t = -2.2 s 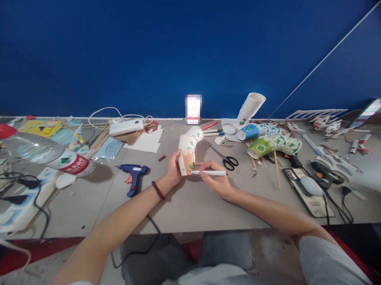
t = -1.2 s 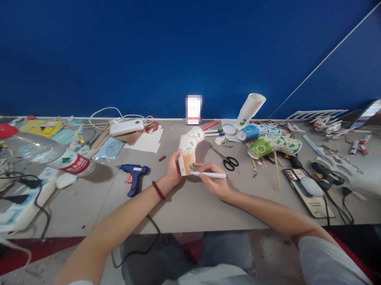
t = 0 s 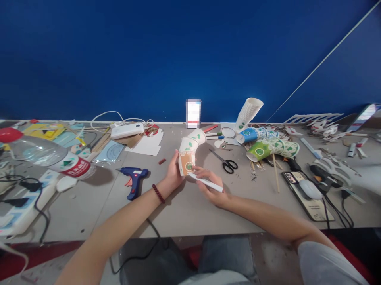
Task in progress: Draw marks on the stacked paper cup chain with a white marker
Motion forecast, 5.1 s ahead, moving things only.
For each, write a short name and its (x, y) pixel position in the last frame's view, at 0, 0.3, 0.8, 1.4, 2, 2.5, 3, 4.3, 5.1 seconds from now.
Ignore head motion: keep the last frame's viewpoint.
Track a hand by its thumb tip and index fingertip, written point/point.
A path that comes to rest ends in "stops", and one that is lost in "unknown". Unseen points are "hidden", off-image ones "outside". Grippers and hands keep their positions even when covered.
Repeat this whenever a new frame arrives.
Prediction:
left hand: (177, 148)/(191, 153) (176, 148)/(190, 151) (185, 152)/(190, 153) stops

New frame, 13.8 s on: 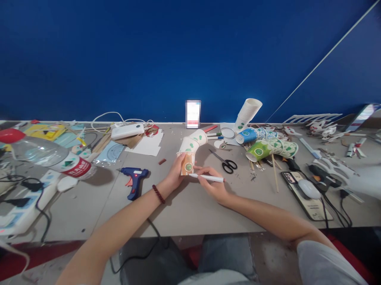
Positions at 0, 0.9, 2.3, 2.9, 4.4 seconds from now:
right hand: (197, 176)/(198, 177) (198, 176)/(198, 175) (197, 176)/(197, 176) (197, 176)/(197, 177) (204, 172)/(203, 169)

